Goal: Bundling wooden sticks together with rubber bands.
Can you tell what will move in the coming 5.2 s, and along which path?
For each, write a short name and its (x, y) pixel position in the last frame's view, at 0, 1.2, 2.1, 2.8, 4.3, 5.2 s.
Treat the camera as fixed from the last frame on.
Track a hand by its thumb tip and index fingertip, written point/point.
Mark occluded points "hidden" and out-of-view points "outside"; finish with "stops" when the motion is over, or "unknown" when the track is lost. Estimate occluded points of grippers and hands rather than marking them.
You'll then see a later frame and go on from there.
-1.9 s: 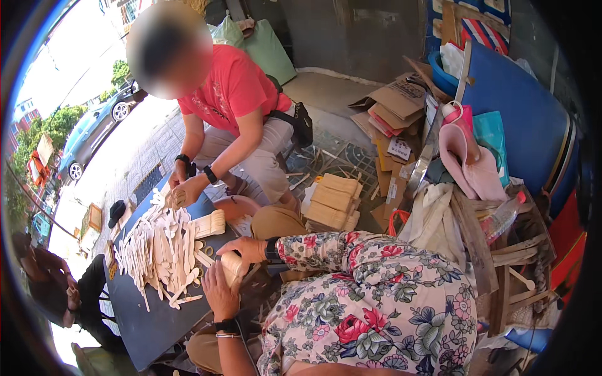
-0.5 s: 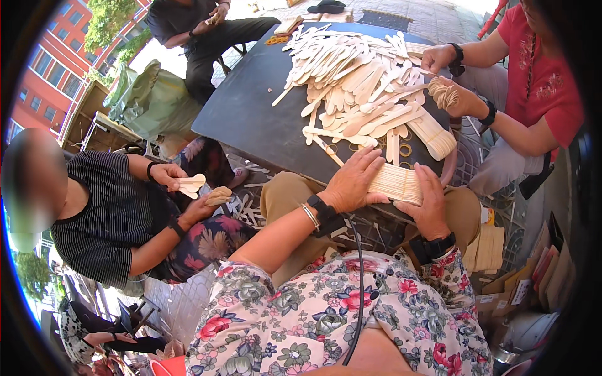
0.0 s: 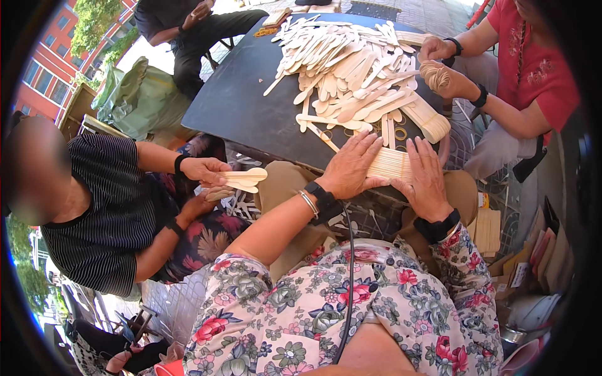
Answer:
left hand: (388, 185)/(381, 141) (362, 180)/(360, 137) (398, 177)/(381, 126) (377, 141)/(377, 127) (397, 198)/(375, 124) (403, 197)/(390, 134)
right hand: (394, 182)/(414, 144) (394, 185)/(405, 150) (381, 194)/(396, 155) (381, 184)/(401, 153) (382, 197)/(393, 159) (388, 197)/(395, 159)

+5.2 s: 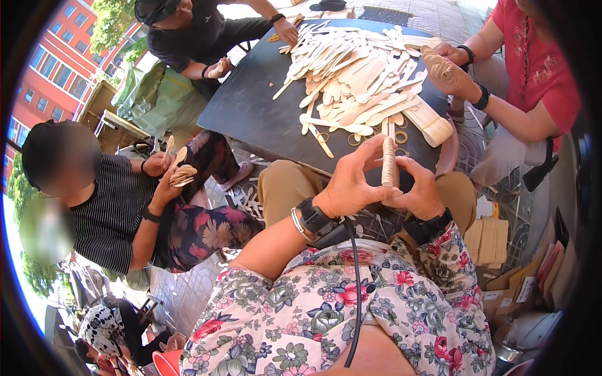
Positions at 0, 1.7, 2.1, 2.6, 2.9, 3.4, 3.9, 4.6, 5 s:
rubber-banded bundle of wooden sticks: (388, 164) (384, 162) (381, 165) (385, 166) (386, 167) (375, 162) (349, 163) (358, 182) (357, 199)
left hand: (399, 200)/(389, 137) (408, 186)/(386, 134) (403, 177)/(382, 126) (409, 182)/(383, 125) (399, 199)/(383, 137) (382, 180)/(364, 133) (323, 146)/(334, 125) (350, 177)/(355, 146) (346, 180)/(354, 174)
right hand: (388, 200)/(397, 163) (372, 184)/(401, 144) (368, 183)/(400, 144) (375, 183)/(401, 145) (380, 182)/(403, 146) (372, 188)/(396, 147) (364, 211)/(379, 161) (368, 197)/(366, 176) (366, 209)/(365, 197)

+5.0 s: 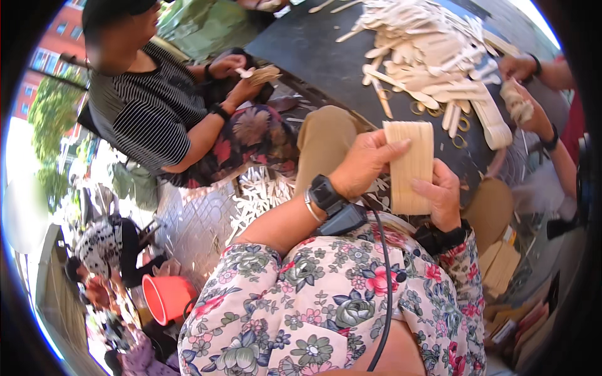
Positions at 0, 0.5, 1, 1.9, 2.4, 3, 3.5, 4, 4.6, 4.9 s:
rubber-banded bundle of wooden sticks: (410, 167) (402, 178) (412, 174) (462, 162) (439, 135) (423, 136) (437, 159) (437, 164) (428, 149) (433, 149)
left hand: (407, 143)/(414, 140) (404, 159)/(407, 152) (414, 163)/(418, 154) (468, 143)/(473, 133) (440, 118)/(442, 107) (422, 108)/(427, 104) (445, 121)/(448, 114) (446, 125)/(448, 120) (317, 61)/(304, 55) (296, 55)/(300, 57)
right hand: (417, 181)/(417, 168) (405, 195)/(398, 180) (408, 192)/(410, 178) (450, 180)/(455, 163) (548, 75)/(547, 66) (467, 117)/(448, 98) (438, 177)/(433, 156) (440, 176)/(435, 163) (436, 164)/(428, 152) (441, 166)/(434, 143)

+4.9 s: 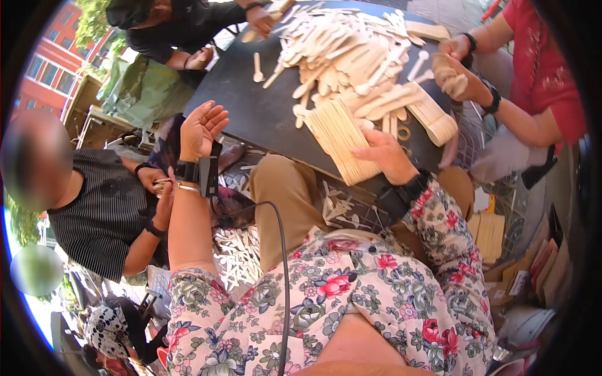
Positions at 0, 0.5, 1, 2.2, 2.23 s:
rubber-banded bundle of wooden sticks: (343, 141) (335, 130) (354, 133) (348, 132) (348, 132)
left hand: (206, 106)/(212, 105) (316, 129)/(317, 118) (327, 123)/(328, 110) (309, 111)/(329, 101) (308, 111)/(330, 102)

